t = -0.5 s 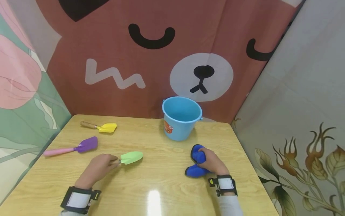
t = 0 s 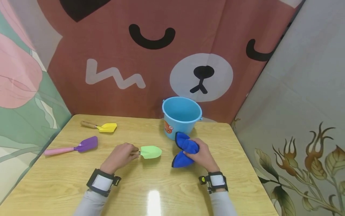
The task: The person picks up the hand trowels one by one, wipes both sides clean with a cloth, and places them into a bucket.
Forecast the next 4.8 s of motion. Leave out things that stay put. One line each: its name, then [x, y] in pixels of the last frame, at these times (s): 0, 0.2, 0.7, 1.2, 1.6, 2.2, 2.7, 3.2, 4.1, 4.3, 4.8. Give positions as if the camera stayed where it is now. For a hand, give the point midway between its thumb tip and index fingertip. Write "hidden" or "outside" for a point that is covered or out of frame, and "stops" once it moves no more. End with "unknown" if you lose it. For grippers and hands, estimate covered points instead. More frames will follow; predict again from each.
green trowel with wooden handle: [139, 153] [143, 151] [154, 147] [152, 139] [148, 139] [146, 139] [147, 139] [148, 139] [145, 136] [146, 136] [149, 138]
blue cloth with black trim: [186, 149] [180, 145] [169, 142] [162, 142] [158, 143] [160, 145] [161, 144] [165, 141] [172, 132] [171, 131] [160, 136]
left hand: [140, 157] [142, 156] [155, 151] [155, 143] [152, 144] [151, 144] [150, 142] [149, 140] [146, 138] [147, 138] [151, 142]
right hand: [187, 147] [182, 143] [171, 140] [161, 140] [157, 141] [158, 147] [160, 147] [165, 145] [174, 131] [173, 129] [162, 135]

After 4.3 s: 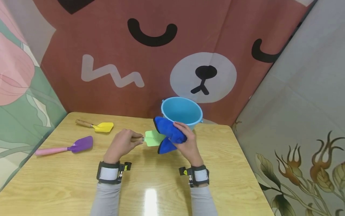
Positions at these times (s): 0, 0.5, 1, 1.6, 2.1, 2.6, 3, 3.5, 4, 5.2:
blue cloth with black trim: [170, 134] [158, 139] [156, 144] [156, 144] [157, 145] [158, 143] [160, 142] [163, 141] [168, 141] [160, 139]
right hand: [173, 132] [161, 138] [157, 142] [156, 143] [156, 144] [159, 143] [162, 143] [166, 142] [171, 140] [163, 134]

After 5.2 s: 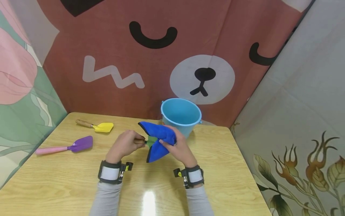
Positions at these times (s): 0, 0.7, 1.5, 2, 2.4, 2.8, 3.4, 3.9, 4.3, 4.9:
green trowel with wooden handle: [146, 142] [149, 142] [144, 140] [143, 141] [141, 141] [140, 141] [137, 140] [136, 139] [141, 141] [145, 141]
blue cloth with black trim: [160, 139] [155, 142] [156, 144] [156, 144] [158, 143] [160, 142] [163, 142] [167, 140] [161, 140] [154, 143]
left hand: [147, 144] [150, 144] [146, 145] [144, 143] [143, 143] [141, 142] [137, 141] [136, 141] [142, 142] [147, 145]
right hand: [163, 134] [156, 137] [155, 143] [157, 144] [159, 144] [162, 144] [166, 143] [170, 139] [163, 137] [153, 140]

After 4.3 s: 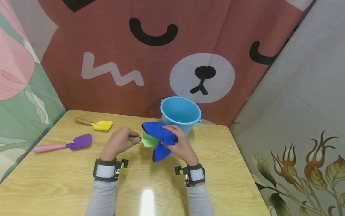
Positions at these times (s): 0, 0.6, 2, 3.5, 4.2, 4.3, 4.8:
blue cloth with black trim: [161, 138] [154, 141] [157, 141] [165, 138] [155, 142] stops
left hand: [141, 140] [146, 143] [141, 140] [140, 140] [150, 143] stops
right hand: [163, 136] [153, 139] [158, 141] [167, 134] [155, 139] [154, 140] [153, 142]

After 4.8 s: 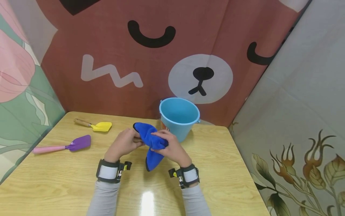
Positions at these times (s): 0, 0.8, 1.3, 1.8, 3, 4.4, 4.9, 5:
green trowel with wooden handle: [143, 140] [140, 140] [137, 139] [133, 138] [129, 127] [147, 133] [144, 133] [143, 132]
blue cloth with black trim: [153, 143] [152, 143] [153, 143] [155, 143] [158, 134] [162, 137] [164, 136] [165, 135]
left hand: [147, 143] [143, 142] [138, 141] [134, 140] [129, 128] [147, 134] [145, 135] [144, 135]
right hand: [151, 142] [153, 146] [154, 146] [156, 146] [164, 135] [167, 134] [170, 134] [171, 134]

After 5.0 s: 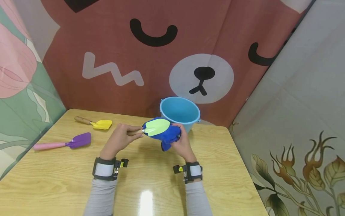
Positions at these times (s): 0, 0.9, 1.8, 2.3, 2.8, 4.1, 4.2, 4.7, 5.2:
green trowel with wooden handle: [143, 131] [135, 129] [147, 130] [148, 131] [149, 131] [145, 132] [144, 131] [139, 132] [137, 130]
blue cloth with black trim: [165, 134] [169, 131] [159, 137] [158, 139] [158, 139] [164, 137] [164, 136] [166, 134] [165, 133]
left hand: [144, 133] [135, 131] [148, 131] unknown
right hand: [171, 133] [175, 131] [164, 132] [162, 133] [163, 133] [170, 134] stops

